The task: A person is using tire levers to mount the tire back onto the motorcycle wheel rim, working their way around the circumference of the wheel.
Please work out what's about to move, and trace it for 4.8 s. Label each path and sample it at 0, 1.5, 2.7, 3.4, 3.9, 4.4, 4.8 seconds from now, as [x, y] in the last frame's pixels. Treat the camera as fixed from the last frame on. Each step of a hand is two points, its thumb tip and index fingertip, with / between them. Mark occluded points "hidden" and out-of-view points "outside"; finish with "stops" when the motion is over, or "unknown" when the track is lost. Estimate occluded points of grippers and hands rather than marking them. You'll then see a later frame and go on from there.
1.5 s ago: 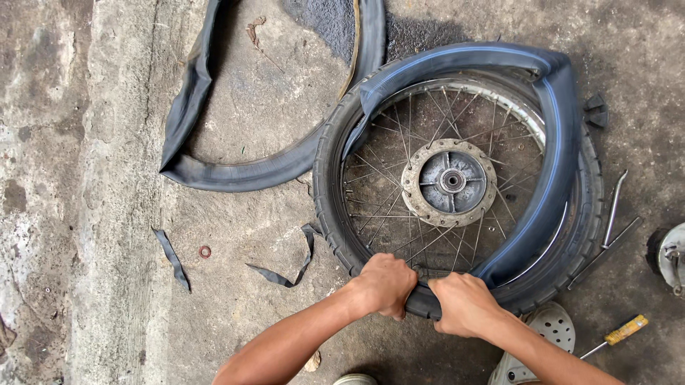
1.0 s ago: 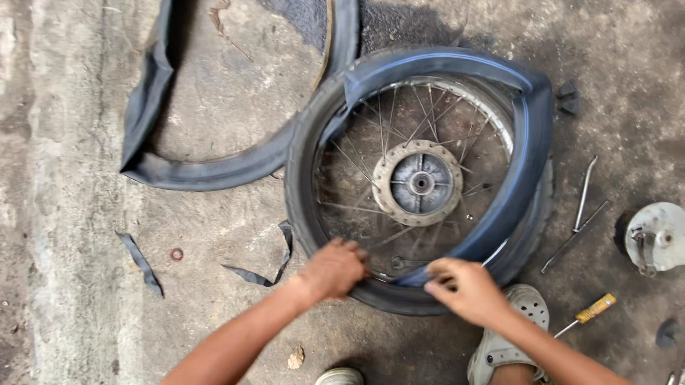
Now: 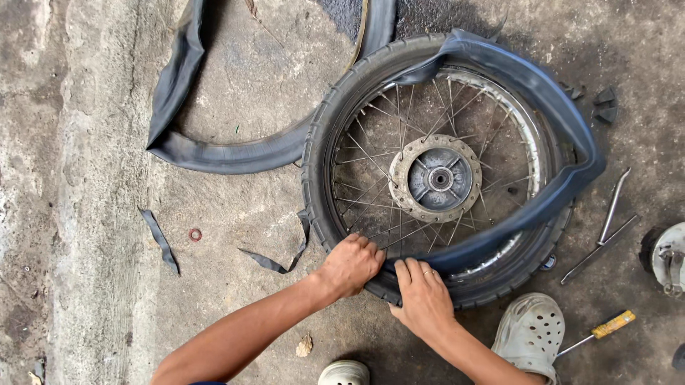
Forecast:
spoked motorcycle wheel with tire: [440, 176] [426, 176] [414, 171] [415, 176] stops
inner tube with blue stripe: [586, 160] [547, 181] [526, 183] [529, 170] [532, 170] [530, 189] [527, 191]
left hand: [366, 280]/[371, 268] [352, 272]/[356, 260] [307, 249]/[326, 234] [370, 261]/[358, 257] [367, 309]/[361, 246] [356, 287]/[358, 250] [355, 291]/[368, 250]
right hand: [392, 312]/[400, 270] [370, 316]/[387, 259] [404, 290]/[406, 263] [399, 236]/[397, 230] [374, 257]/[374, 253] [381, 277]/[378, 267] [370, 303]/[372, 266]

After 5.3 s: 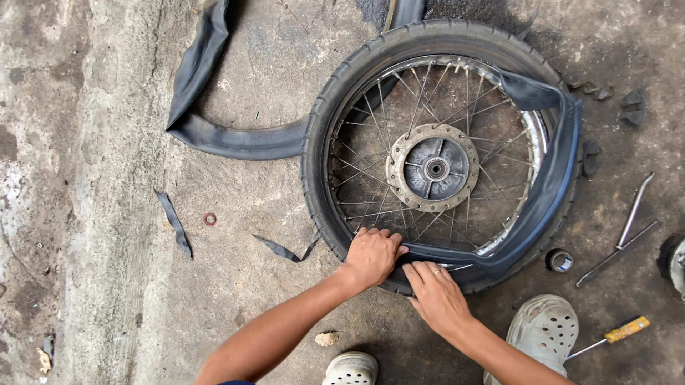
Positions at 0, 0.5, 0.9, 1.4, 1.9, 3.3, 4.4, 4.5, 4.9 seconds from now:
spoked motorcycle wheel with tire: [438, 166] [438, 166] [436, 164] [426, 160] [424, 150] [418, 157] [422, 154] [423, 155] [414, 157]
inner tube with blue stripe: [553, 187] [557, 191] [553, 178] [534, 195] [497, 193] [485, 214] [495, 209] [494, 210] [475, 222]
left hand: [407, 252]/[394, 251] [417, 260]/[397, 262] [380, 273]/[384, 265] [338, 257]/[350, 249] [332, 223]/[350, 208] [337, 241]/[336, 241] [368, 270]/[374, 256] [367, 274]/[374, 259] [344, 264]/[349, 262]
right hand: [412, 304]/[406, 271] [418, 308]/[410, 256] [414, 309]/[403, 271] [397, 294]/[393, 268] [436, 217]/[446, 205] [394, 274]/[397, 256] [385, 290]/[392, 266] [384, 289]/[394, 271] [377, 288]/[377, 260]

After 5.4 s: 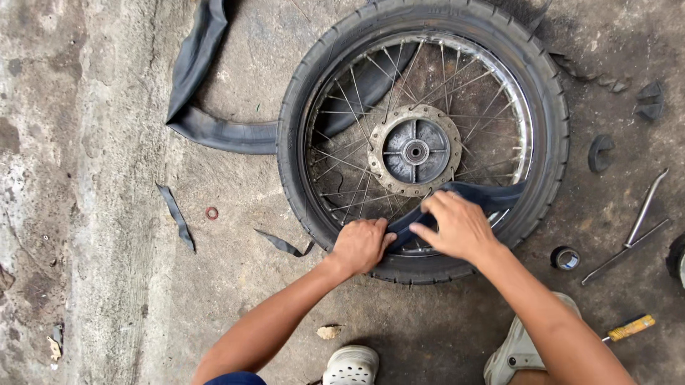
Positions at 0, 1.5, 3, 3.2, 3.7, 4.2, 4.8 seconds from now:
spoked motorcycle wheel with tire: [418, 149] [416, 148] [400, 149] [399, 146] [398, 147] [403, 145] [392, 146]
inner tube with blue stripe: [466, 196] [469, 220] [408, 237] [408, 235] [411, 237] [429, 244] [383, 244]
left hand: [398, 248]/[381, 242] [356, 278]/[355, 261] [375, 292]/[375, 228] [354, 280]/[372, 225] [330, 274]/[351, 238] [331, 259]/[333, 256] [302, 253]/[325, 237]
right hand: [412, 240]/[421, 220] [369, 287]/[382, 264] [376, 288]/[382, 246] [376, 287]/[381, 249] [359, 283]/[363, 242] [364, 285]/[367, 256] [368, 297]/[381, 255]

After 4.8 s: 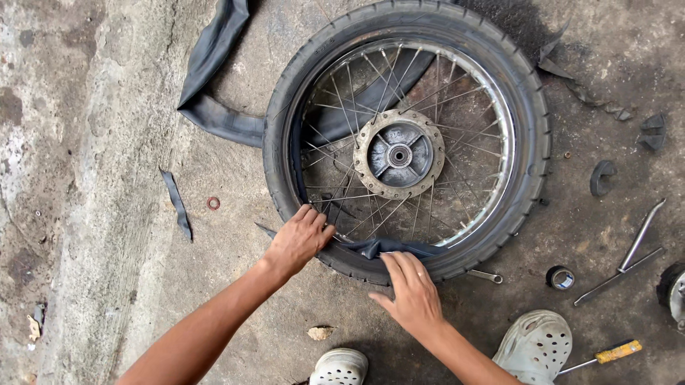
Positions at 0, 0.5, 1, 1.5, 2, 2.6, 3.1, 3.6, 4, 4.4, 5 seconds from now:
spoked motorcycle wheel with tire: [402, 151] [403, 151] [402, 152] [404, 149] [405, 151] [397, 161] [394, 187] [407, 218] [408, 224] stops
inner tube with blue stripe: [385, 247] [410, 250] [396, 255] hidden hidden hidden hidden hidden hidden hidden hidden
left hand: [303, 249]/[328, 235] [362, 273]/[368, 262] [368, 279]/[387, 246] [374, 276]/[380, 274] [376, 276]/[379, 272] [324, 271]/[333, 267] [276, 185]/[248, 156] [333, 137]/[353, 99] [373, 152]/[394, 124] [419, 173]/[424, 124] [430, 147]/[437, 128]
right hand: [367, 300]/[384, 259] [371, 293]/[375, 253] [408, 285]/[404, 249] [409, 297]/[407, 271] [418, 302]/[418, 271] [373, 305]/[379, 278] [446, 207]/[448, 176] [452, 267]/[455, 259] [434, 132]/[431, 92] [451, 135]/[441, 91] [467, 148]/[473, 95]

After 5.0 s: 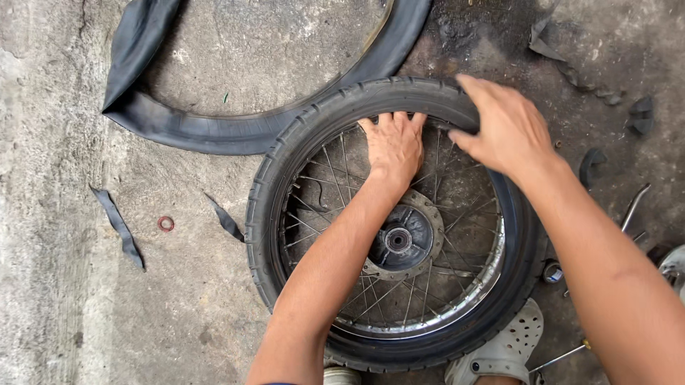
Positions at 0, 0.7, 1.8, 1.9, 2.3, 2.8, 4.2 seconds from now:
spoked motorcycle wheel with tire: [398, 233] [380, 239] [368, 245] [363, 247] [367, 241] [370, 238] [367, 234]
left hand: [414, 143]/[420, 122] [449, 192]/[458, 149] [362, 171]/[372, 143] [367, 173]/[379, 146] [360, 160]/[383, 132] [376, 159]/[380, 125] [392, 158]/[392, 122]
right hand: [458, 146]/[462, 85] [469, 156]/[464, 100] [418, 136]/[393, 95] [415, 140]/[388, 97] [403, 133]/[373, 91] [406, 152]/[391, 89] [458, 145]/[443, 96]

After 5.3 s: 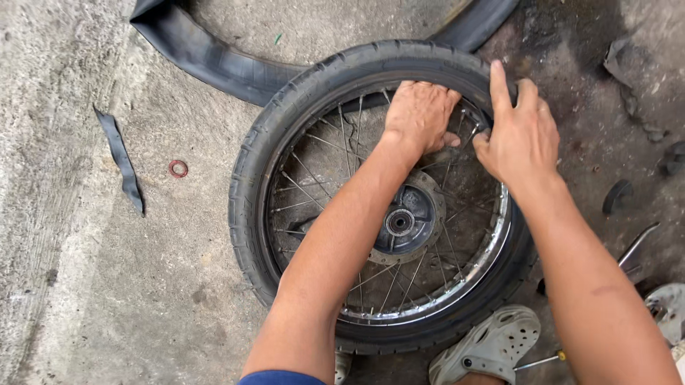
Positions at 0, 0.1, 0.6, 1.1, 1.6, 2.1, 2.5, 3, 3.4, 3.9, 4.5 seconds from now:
inner tube with blue stripe: hidden hidden [518, 190] [514, 172] [509, 153] [511, 159] [504, 141] [515, 154] [523, 164] [520, 192] hidden
left hand: [462, 148]/[448, 107] [462, 147]/[447, 110] [473, 179]/[507, 141] [466, 168]/[509, 107] [448, 150]/[471, 111] [482, 223]/[509, 162] [482, 177]/[501, 124] [488, 165]/[501, 113] [507, 175]/[500, 112] [488, 224]/[534, 176] [513, 196]/[517, 181]
right hand: [485, 139]/[499, 66] [492, 132]/[500, 67] [508, 141]/[502, 62] [495, 175]/[535, 85] [525, 189]/[554, 133] [528, 190]/[551, 130] [515, 156]/[531, 88] [502, 159]/[544, 90] [537, 188]/[556, 131] [535, 193]/[556, 135] [526, 225]/[564, 187]

